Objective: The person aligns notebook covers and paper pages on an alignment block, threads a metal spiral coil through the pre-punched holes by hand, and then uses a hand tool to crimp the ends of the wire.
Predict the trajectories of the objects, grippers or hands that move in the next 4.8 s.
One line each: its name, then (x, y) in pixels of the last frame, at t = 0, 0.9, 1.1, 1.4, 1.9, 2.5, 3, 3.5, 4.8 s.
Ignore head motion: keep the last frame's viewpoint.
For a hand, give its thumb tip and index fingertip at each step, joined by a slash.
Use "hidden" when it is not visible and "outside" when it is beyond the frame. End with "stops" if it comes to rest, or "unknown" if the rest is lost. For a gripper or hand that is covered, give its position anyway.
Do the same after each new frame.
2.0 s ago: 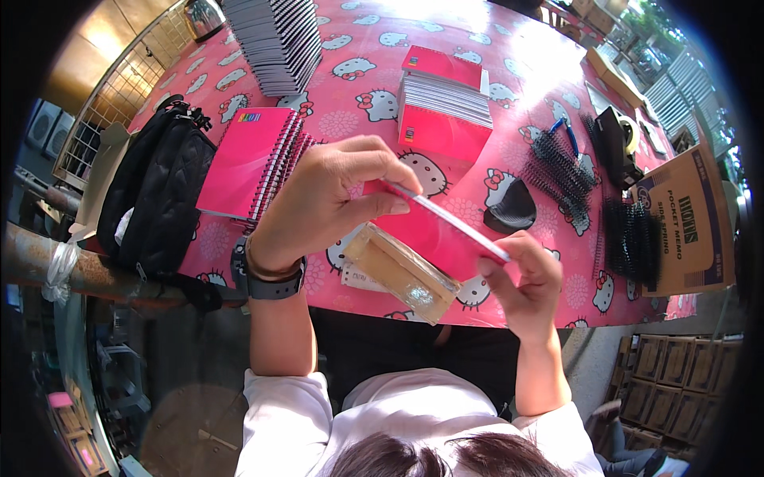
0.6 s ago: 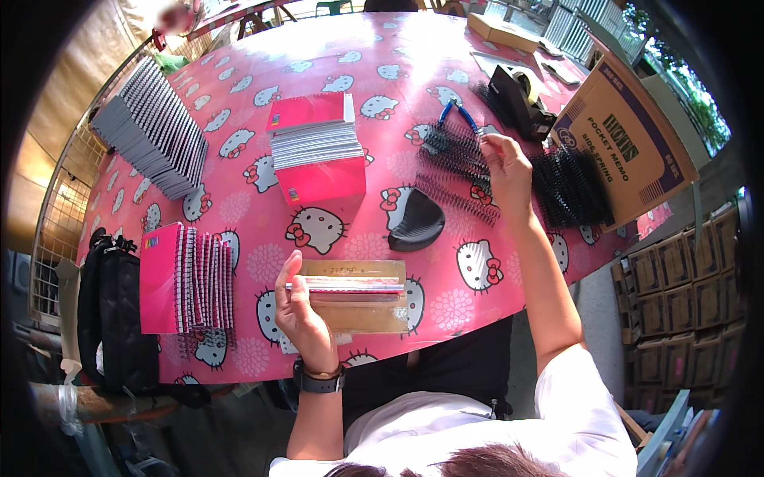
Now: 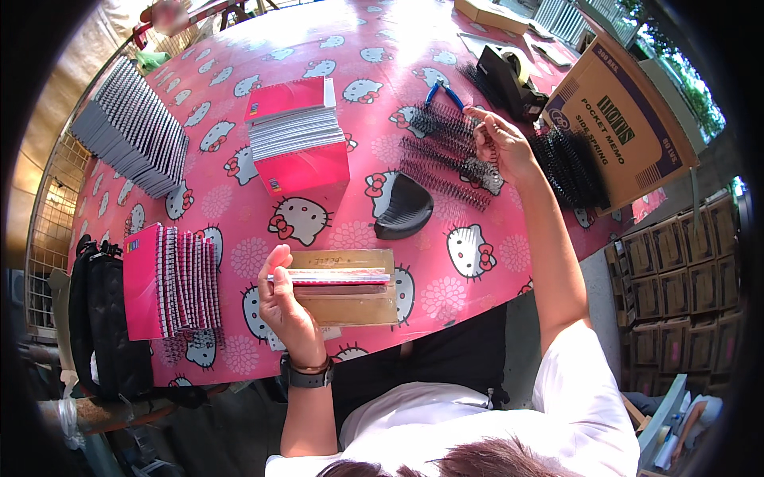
pink notebook: (338, 279) (330, 279) (328, 282) (329, 286) (330, 290) (322, 294) (331, 289) (332, 288) (343, 299)
black rubber hand tool: (405, 207) (405, 207) (405, 207) (405, 207) (404, 206) (399, 254) (380, 245) (356, 243) (374, 224)
taped cardboard alignment block: (340, 290) (340, 290) (340, 290) (343, 287) (343, 293) (340, 296) (347, 294) (345, 295) (307, 330)
black spiral coil: (485, 145) (427, 269) (425, 280) (422, 284) (433, 333) (408, 311) (371, 301) (354, 296) (356, 298)
left hand: (272, 270)/(279, 248) (372, 285)/(375, 275) (371, 288)/(374, 278) (388, 293)/(386, 278) (397, 308)/(385, 290) (331, 302)/(277, 256) (325, 295)/(281, 260) (332, 292)/(279, 259) (341, 294)/(341, 286)
right hand: (490, 114)/(465, 112) (416, 280)/(406, 267) (415, 284)/(400, 276) (413, 284)/(393, 243) (404, 239)/(400, 188) (405, 290)/(397, 244) (389, 282)/(379, 242) (358, 278)/(348, 235) (348, 302)/(358, 280)

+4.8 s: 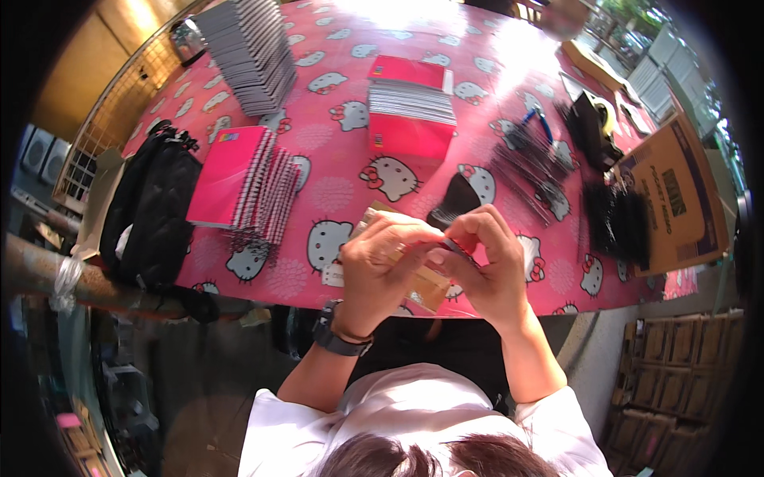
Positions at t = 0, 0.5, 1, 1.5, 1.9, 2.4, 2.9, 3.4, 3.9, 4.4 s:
pink notebook: (436, 244) (372, 191) (248, 166) (227, 173) stops
taped cardboard alignment block: (403, 260) (403, 260) (374, 253) (410, 244) stops
black spiral coil: (451, 244) (373, 158) (215, 149) (201, 174) stops
left hand: (429, 243)/(433, 235) (304, 183)/(299, 165) (257, 194)/(235, 170) (305, 181)/(290, 147) (406, 138)/(420, 119) (408, 139)/(419, 124) (407, 139)/(417, 129) (403, 140)/(411, 130) (411, 137)/(417, 129) (412, 139)/(419, 126)
right hand: (434, 252)/(450, 236) (517, 228)/(551, 159) (410, 278)/(411, 233) (488, 237)/(488, 217) (481, 230)/(481, 225) (478, 231)/(477, 228) (478, 232)/(477, 228) (460, 173)/(467, 144) (435, 169)/(459, 135) (438, 173)/(453, 145)

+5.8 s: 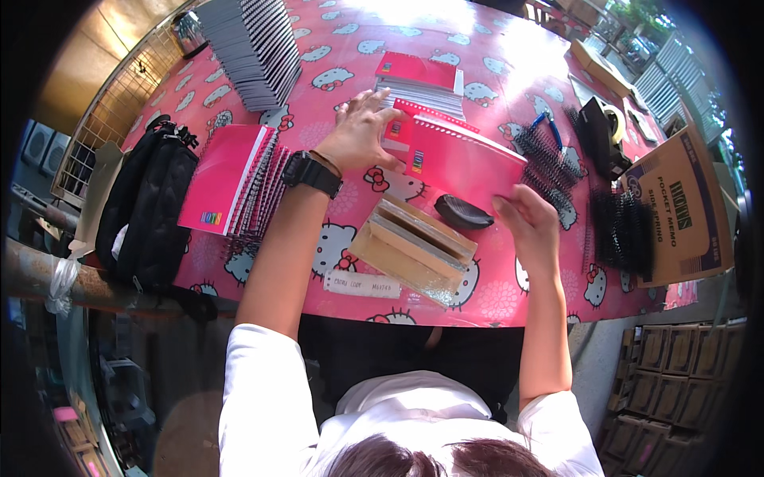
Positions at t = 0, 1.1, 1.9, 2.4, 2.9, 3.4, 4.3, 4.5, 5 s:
pink notebook: (460, 161) (428, 240) (432, 239) (431, 238) (429, 244) (429, 245) (427, 243) (429, 242) (431, 249)
black rubber hand tool: (463, 213) (463, 213) (463, 213) (463, 213) (463, 213) (501, 225) (482, 243) (483, 262) (495, 229)
taped cardboard alignment block: (413, 249) (413, 249) (413, 249) (413, 249) (414, 251) (408, 253) (417, 262) stops
black spiral coil: hidden hidden (507, 267) (506, 278) (500, 308) (504, 316) (492, 292) (509, 306) (484, 283)
left hand: (394, 162)/(399, 117) (397, 222)/(388, 192) (468, 276)/(478, 260) (469, 274)/(479, 259) (480, 292)/(482, 277) (484, 288)/(481, 279) (422, 252)/(395, 198) (428, 251)/(400, 197) (437, 257)/(444, 246)
right hand: (491, 200)/(494, 201) (479, 230)/(471, 218) (510, 280)/(506, 261) (504, 285)/(499, 270) (498, 241)/(505, 200) (510, 248)/(498, 220) (494, 274)/(483, 243) (509, 282)/(485, 251) (506, 252)/(496, 226)

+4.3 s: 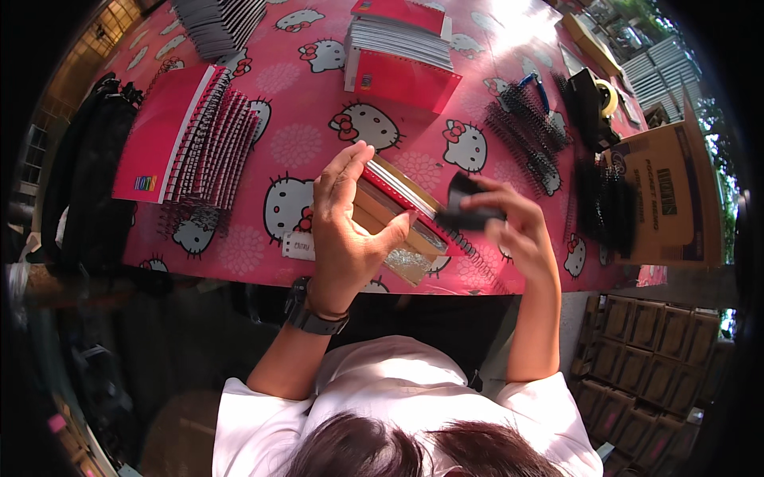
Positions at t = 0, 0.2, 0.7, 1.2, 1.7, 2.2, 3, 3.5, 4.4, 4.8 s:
pink notebook: (408, 203) (412, 201) (414, 209) (418, 210) (420, 205) (414, 199) (445, 214) (433, 223) (415, 186) (209, 115)
black rubber hand tool: (469, 205) (474, 228) (484, 190) (472, 204) (470, 203) (447, 164) (458, 171) stops
black spiral coil: (477, 260) (501, 279) (471, 250) (470, 252) (469, 251) (435, 217) (449, 214) (453, 210) (305, 134) (252, 113)
left hand: (398, 212)/(368, 147) (404, 211)/(374, 146) (416, 218)/(424, 205) (417, 216)/(422, 203) (415, 222)/(422, 199) (376, 192)/(373, 158) (423, 207)/(428, 187) (451, 218)/(454, 207) (385, 187)/(338, 99) (129, 160)/(121, 137)
right hand: (483, 241)/(467, 203) (504, 254)/(472, 214) (497, 217)/(482, 186) (485, 238)/(472, 200) (493, 245)/(467, 198) (445, 196)/(453, 162) (443, 241)/(457, 188) (455, 219)/(470, 201) (468, 94)/(454, 77) (249, 34)/(237, 48)

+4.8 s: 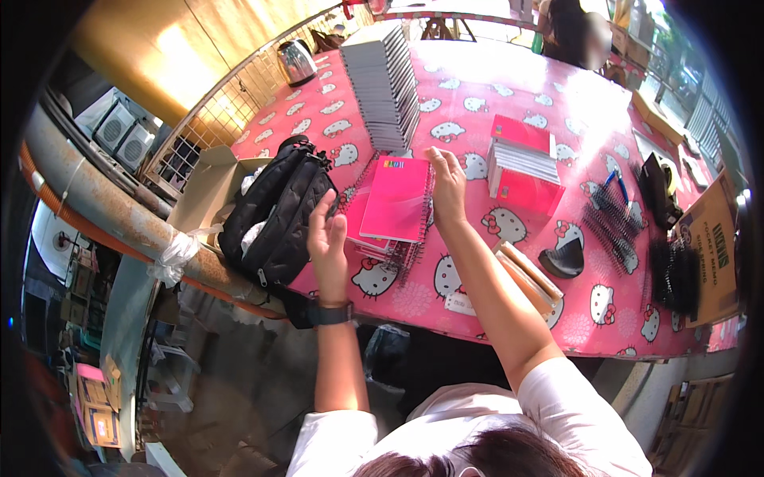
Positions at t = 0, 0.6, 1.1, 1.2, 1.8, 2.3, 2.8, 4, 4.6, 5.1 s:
pink notebook: (396, 199) (373, 199) (378, 202) (377, 201) (382, 195) stops
pink notebook: (528, 192) (528, 192) (528, 192) (528, 192) (528, 192) (530, 194) (532, 202) (530, 201) (565, 238) (552, 275)
black spiral coil: (426, 205) (399, 212) (399, 220) (398, 218) (408, 203) stops
left hand: (345, 213)/(329, 193) (313, 227)/(341, 207) (320, 215)/(341, 198) (319, 215)/(340, 199) (514, 227)/(525, 211) (513, 191)/(526, 177) (519, 196)/(531, 178) (511, 198)/(516, 168) (527, 229)/(536, 213) (526, 257)/(545, 225)
right hand: (431, 148)/(420, 155) (425, 156)/(414, 177) (406, 164)/(406, 167) (406, 165)/(406, 167) (588, 227)/(589, 213) (539, 195)/(550, 188) (546, 210)/(553, 197) (539, 208)/(543, 199) (572, 257)/(579, 233) (557, 309)/(578, 283)

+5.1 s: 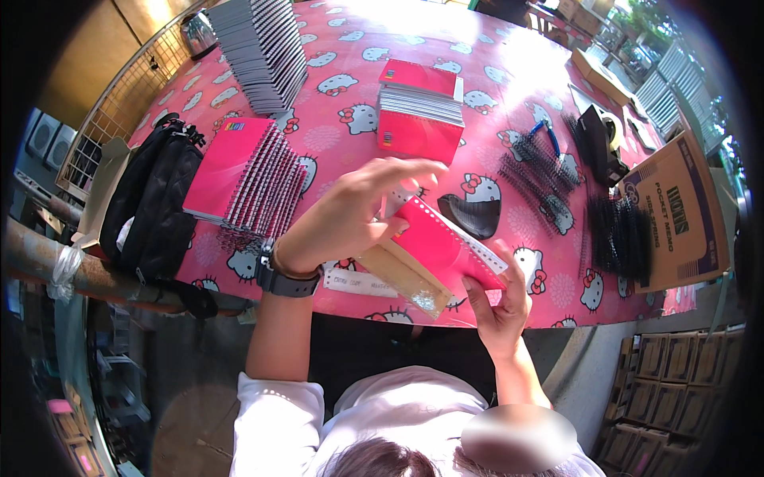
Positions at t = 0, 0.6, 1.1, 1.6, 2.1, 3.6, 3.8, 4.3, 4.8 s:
pink notebook: (444, 244) (442, 251) (436, 252) (427, 253) (428, 249) (422, 245) (423, 247) (428, 250) (419, 245)
black rubber hand tool: (472, 216) (472, 216) (472, 216) (472, 216) (472, 216) (464, 214) (477, 223) (495, 270) (469, 241)
taped cardboard alignment block: (403, 274) (403, 274) (403, 274) (403, 274) (403, 274) (403, 251) (401, 252) (408, 258) (406, 257)
black spiral coil: hidden hidden hidden (521, 194) (519, 227) (500, 294) (506, 297) (514, 304) (478, 276)
left hand: (408, 222)/(429, 180) (402, 241)/(407, 204) (402, 237)/(393, 200) (386, 236)/(385, 211) (465, 278)/(476, 255) (479, 281)/(483, 261) (479, 285)/(481, 265) (445, 268)/(440, 215) (408, 253)/(384, 208)
right hand: (465, 282)/(489, 250) (473, 287)/(490, 229) (488, 275)/(490, 233) (518, 201)/(526, 199) (547, 216)/(544, 184) (458, 239)/(474, 203) (469, 249)/(480, 212) (514, 280)/(486, 249) (490, 259)/(472, 236)

